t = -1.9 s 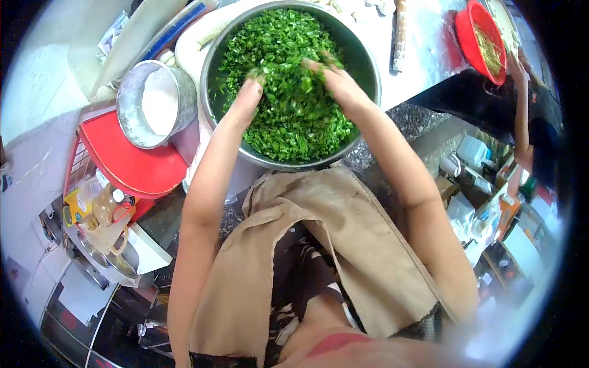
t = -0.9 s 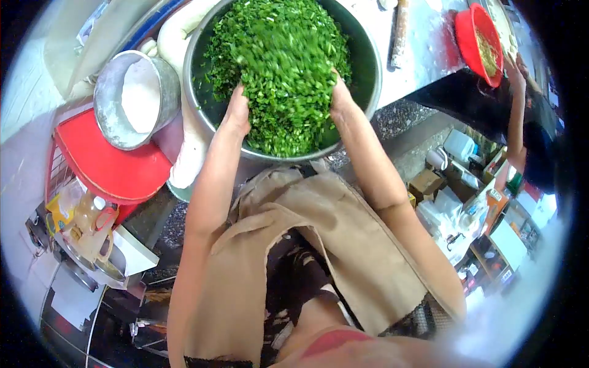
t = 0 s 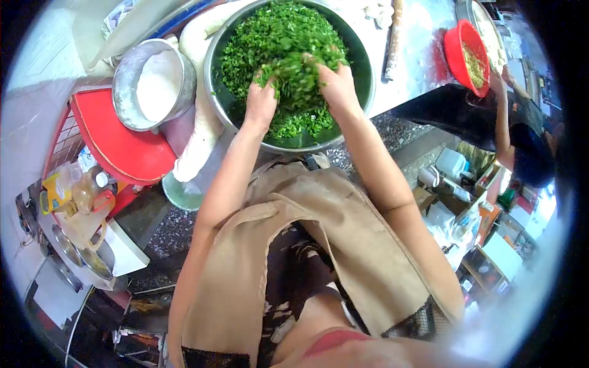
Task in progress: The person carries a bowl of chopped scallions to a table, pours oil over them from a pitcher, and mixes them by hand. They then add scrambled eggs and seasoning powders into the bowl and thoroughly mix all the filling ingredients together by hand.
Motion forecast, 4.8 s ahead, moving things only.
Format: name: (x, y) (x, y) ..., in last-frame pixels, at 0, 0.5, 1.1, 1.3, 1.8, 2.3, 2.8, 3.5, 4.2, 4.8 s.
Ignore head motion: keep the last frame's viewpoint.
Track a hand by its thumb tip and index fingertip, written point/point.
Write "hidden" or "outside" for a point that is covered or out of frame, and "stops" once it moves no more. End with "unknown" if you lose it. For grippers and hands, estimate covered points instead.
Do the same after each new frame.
left hand: (274, 76)/(277, 69) (236, 81)/(242, 78) (302, 84)/(286, 60) (328, 78)/(324, 54) (277, 64)/(296, 58) (288, 91)/(301, 79) (272, 103)/(289, 94) (455, 212)/(460, 205) (518, 195)/(520, 195) (525, 116)/(524, 114)
right hand: (308, 58)/(313, 46) (275, 82)/(274, 55) (304, 57)/(300, 59) (333, 48)/(310, 43) (287, 70)/(286, 53) (299, 95)/(277, 70) (323, 105)/(311, 89) (458, 205)/(457, 201) (506, 203)/(507, 199) (528, 147)/(530, 144)

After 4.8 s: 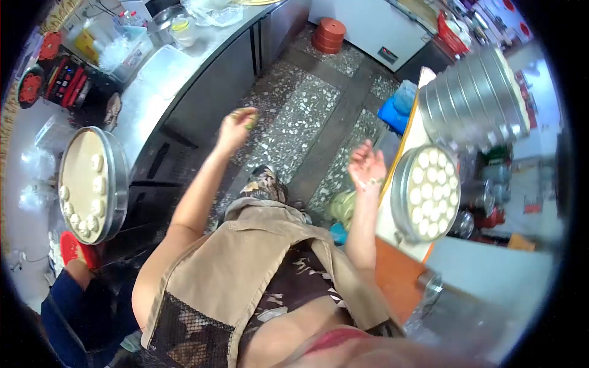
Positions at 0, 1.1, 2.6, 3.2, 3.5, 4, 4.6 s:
steel refrigerator door: (214, 97) (249, 66) (252, 127) hidden hidden hidden hidden
steel bowl of scrambled eggs with plastic wrap: hidden hidden (212, 79) (217, 41) (161, 64) (153, 62) (153, 62)
left hand: (252, 117)/(254, 111) (278, 42)/(273, 43) (320, 119)/(316, 120) (270, 70)/(271, 73) (197, 70)/(182, 72) (145, 63)/(144, 65) (156, 51)/(157, 55)
right hand: (381, 149)/(369, 144) (303, 31)/(301, 36) (227, 68)/(226, 69) (240, 26)/(238, 30) (181, 50)/(180, 54) (166, 37)/(162, 34) (152, 57)/(151, 64)

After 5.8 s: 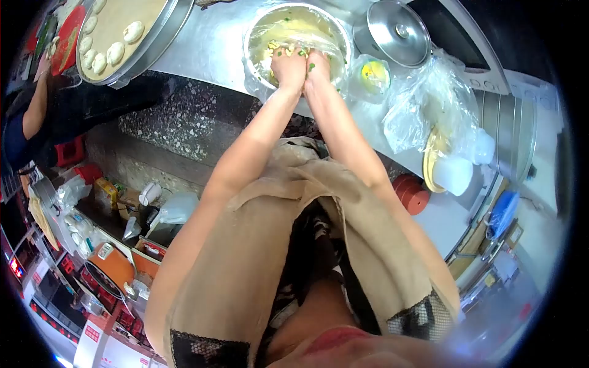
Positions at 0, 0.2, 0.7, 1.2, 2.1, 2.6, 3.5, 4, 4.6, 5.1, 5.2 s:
handful of scrambled eggs: (294, 51) (290, 61) (239, 65) (56, 187) (20, 94) hidden (45, 35) stops
left hand: (298, 44)/(292, 45) (303, 57)/(295, 54) (217, 78)/(210, 69) (48, 208)/(45, 208) unknown
right hand: (307, 46)/(310, 42) (313, 55)/(306, 53) (235, 66)/(224, 63) (45, 200)/(47, 194) unknown

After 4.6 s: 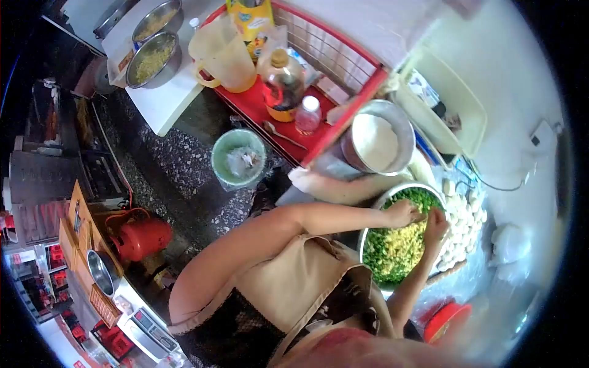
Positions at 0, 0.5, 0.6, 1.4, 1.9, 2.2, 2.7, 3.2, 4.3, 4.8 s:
left hand: (421, 218)/(414, 219) (166, 65)/(169, 72) (154, 73)/(155, 82) (158, 65)/(158, 71) (228, 65)/(218, 85) (278, 93)/(267, 115) (216, 71)/(213, 90) (181, 55)/(179, 67) (177, 52)/(179, 57) (177, 61)/(176, 69)
right hand: (431, 211)/(433, 207) (237, 10)/(242, 12) (237, 23)/(243, 25) outside (450, 190)/(440, 194) (431, 236)/(434, 235) (411, 240)/(425, 226) (271, 28)/(272, 29) (265, 63)/(264, 52) (282, 68)/(278, 59)

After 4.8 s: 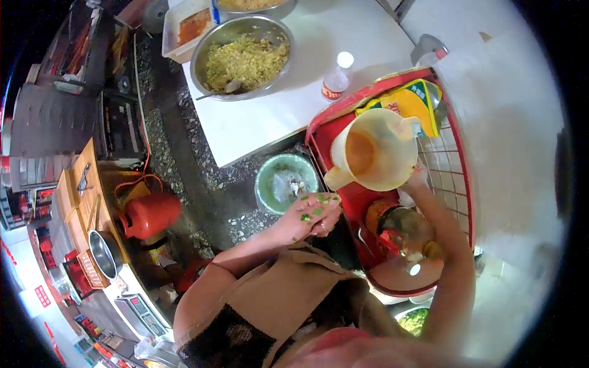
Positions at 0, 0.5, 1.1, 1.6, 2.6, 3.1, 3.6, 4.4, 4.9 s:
white and yellow seasoning bag: (427, 258) (427, 258) (427, 258) (427, 258) (427, 258) (427, 258) (441, 264) outside outside
left hand: (335, 202)/(330, 216) (354, 230)/(343, 242) (407, 349)/(392, 357) outside (393, 357)/(404, 356) (443, 301)/(448, 290) (453, 268)/(457, 257) outside (390, 339)/(392, 337)
right hand: (395, 167)/(396, 154) (433, 181)/(428, 181) (419, 356)/(415, 347) (414, 353)/(416, 350) (399, 363)/(398, 365) (410, 365)/(404, 367) (396, 357)/(397, 354) outside outside

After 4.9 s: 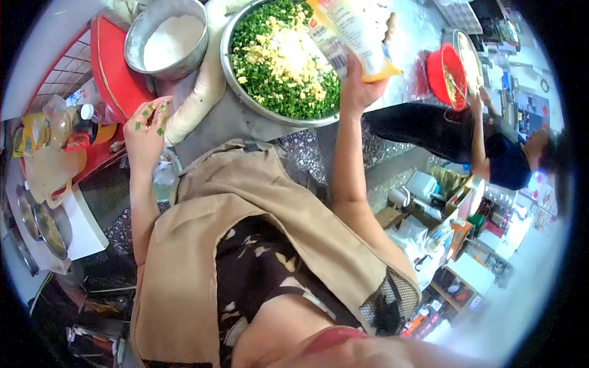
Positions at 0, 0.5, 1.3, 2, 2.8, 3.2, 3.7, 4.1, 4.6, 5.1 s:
white and yellow seasoning bag: (352, 39) (369, 51) (352, 63) (370, 40) (374, 80) (380, 65) (75, 92) (66, 77) (109, 68) (109, 68)
left hand: (163, 107)/(166, 101) (177, 101)/(181, 94) (279, 112)/(286, 103) (237, 107)/(241, 102) (240, 108)/(244, 104) (224, 106)/(231, 101) unknown
right hand: (351, 56)/(379, 53) (366, 63)/(390, 63) (351, 76)/(380, 74) (370, 45)/(394, 49) (376, 89)/(400, 95) (383, 86)/(369, 75) (83, 74)/(84, 76) (159, 22)/(156, 28) (167, 26)/(165, 27) (179, 37)/(175, 39)

